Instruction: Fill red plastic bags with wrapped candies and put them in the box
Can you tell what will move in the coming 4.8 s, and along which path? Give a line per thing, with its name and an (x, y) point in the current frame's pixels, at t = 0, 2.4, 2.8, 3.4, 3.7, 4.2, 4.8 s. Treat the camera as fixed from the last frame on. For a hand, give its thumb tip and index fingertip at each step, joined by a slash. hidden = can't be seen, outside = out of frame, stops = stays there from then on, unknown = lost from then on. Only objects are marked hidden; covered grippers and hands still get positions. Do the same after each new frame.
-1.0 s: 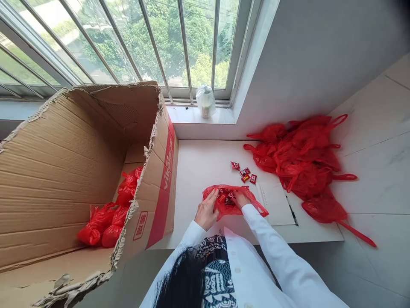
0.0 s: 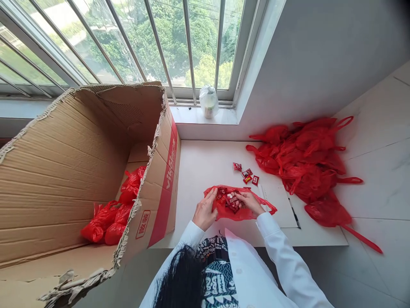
left hand: (212, 210)/(219, 188) (214, 206)/(220, 185) (213, 206)/(220, 186) (227, 194)/(226, 198) (221, 195)/(222, 199) (222, 193)/(223, 197) (223, 191)/(224, 195)
right hand: (236, 193)/(234, 201) (233, 191)/(233, 189) (228, 196)/(225, 189) (233, 199)/(236, 197) (234, 198)/(232, 194) (234, 196)/(237, 196) (233, 191)/(230, 189)

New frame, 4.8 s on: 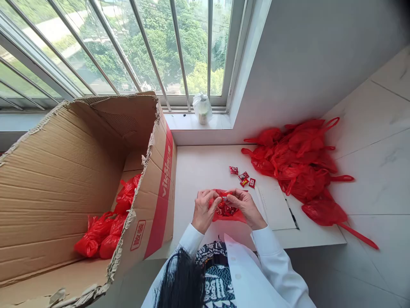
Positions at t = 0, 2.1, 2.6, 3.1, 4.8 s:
left hand: (219, 197)/(220, 201) (206, 217)/(216, 198) (207, 213)/(217, 194) (211, 213)/(220, 193) (210, 217)/(220, 195)

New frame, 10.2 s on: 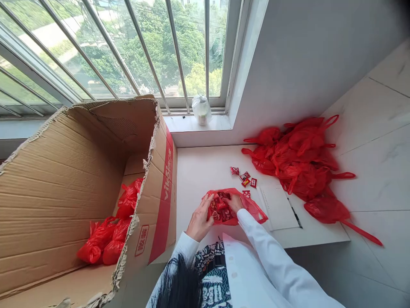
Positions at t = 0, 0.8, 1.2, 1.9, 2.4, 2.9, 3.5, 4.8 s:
red plastic bag of candies: (228, 207) (230, 207) (231, 206) (227, 211) (231, 211) (232, 212) (233, 209) (220, 217)
dark red wrapped candy: hidden (249, 184) (236, 184) stops
left hand: (208, 217)/(214, 194) (205, 220)/(220, 205) (207, 219)/(221, 204) (206, 227)/(215, 202) (207, 224)/(216, 199) (210, 223)/(218, 197) (208, 213)/(211, 193) (208, 210)/(212, 210)
right hand: (224, 199)/(223, 197) (249, 189)/(249, 188) (252, 187)/(248, 186) (217, 215)/(214, 207) (244, 214)/(242, 210) (235, 210)/(232, 208) (264, 210)/(263, 201) (237, 207)/(233, 204)

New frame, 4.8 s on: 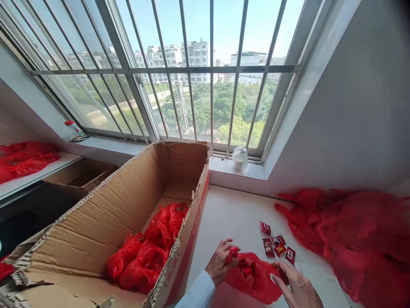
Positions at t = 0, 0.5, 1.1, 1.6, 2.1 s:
red plastic bag of candies: (251, 277) (230, 264) (245, 273) stops
left hand: (240, 260)/(242, 262) (254, 274)/(258, 265) (249, 257)/(250, 251) (240, 262)/(248, 257) (236, 258)/(239, 266)
right hand: (275, 274)/(269, 267) (241, 266)/(232, 263) (256, 269)/(254, 271) (247, 264)/(236, 253) (249, 263)/(247, 263)

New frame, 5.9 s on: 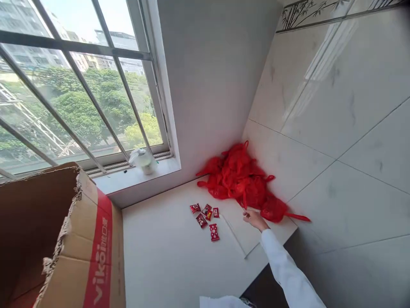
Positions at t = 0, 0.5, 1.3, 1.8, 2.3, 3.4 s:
red plastic bag: (274, 210) (251, 223) (200, 254) (194, 260) (193, 257) (189, 258)

